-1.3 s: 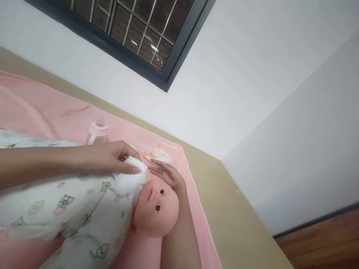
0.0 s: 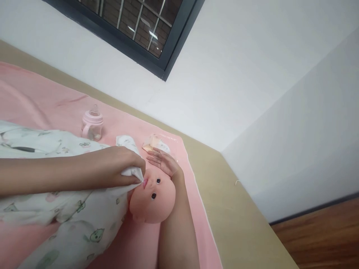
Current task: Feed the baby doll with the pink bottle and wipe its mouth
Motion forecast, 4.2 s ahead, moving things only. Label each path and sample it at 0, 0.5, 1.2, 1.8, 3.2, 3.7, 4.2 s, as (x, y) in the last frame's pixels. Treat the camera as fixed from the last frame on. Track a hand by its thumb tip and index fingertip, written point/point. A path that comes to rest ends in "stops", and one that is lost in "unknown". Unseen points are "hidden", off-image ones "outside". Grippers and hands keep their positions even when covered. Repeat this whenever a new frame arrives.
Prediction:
white wipe: (134, 177) (139, 171) (142, 180) (143, 174) (137, 175) (139, 175) (140, 178)
left hand: (135, 178)/(136, 183) (142, 172)/(144, 176) (140, 174)/(145, 187) (139, 168)/(148, 181) (128, 166)/(141, 180) (133, 167)/(146, 180) (133, 169)/(145, 183)

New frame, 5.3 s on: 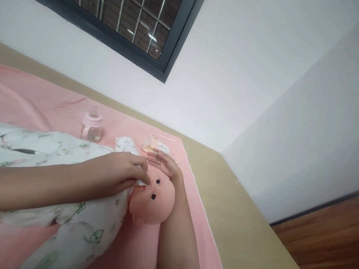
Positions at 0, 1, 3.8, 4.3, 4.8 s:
right hand: (158, 153)/(154, 151) (158, 153)/(154, 150) (183, 180)/(182, 177) (195, 212)/(190, 203) (170, 162)/(181, 151)

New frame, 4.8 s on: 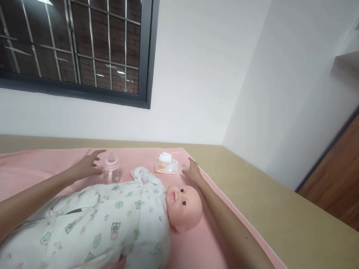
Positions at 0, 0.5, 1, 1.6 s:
pink baby bottle: (112, 168) (129, 170) (132, 167) (159, 160)
clear bottle cap: (185, 167) (187, 171) (189, 165) (175, 149)
left hand: (105, 165)/(105, 152) (128, 169)/(125, 159) (135, 171)/(136, 157) (161, 168)/(159, 141)
right hand: (184, 172)/(189, 159) (186, 176)/(188, 165) (186, 168)/(190, 159) (163, 160)/(170, 141)

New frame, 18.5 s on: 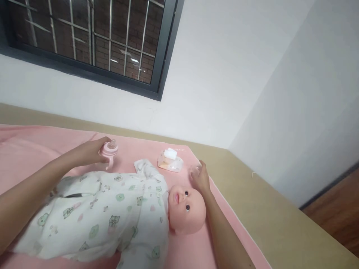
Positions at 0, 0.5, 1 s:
pink baby bottle: (109, 153) (103, 155) (118, 167)
left hand: (109, 155)/(110, 147) (108, 157)/(103, 150) (151, 153)/(148, 146)

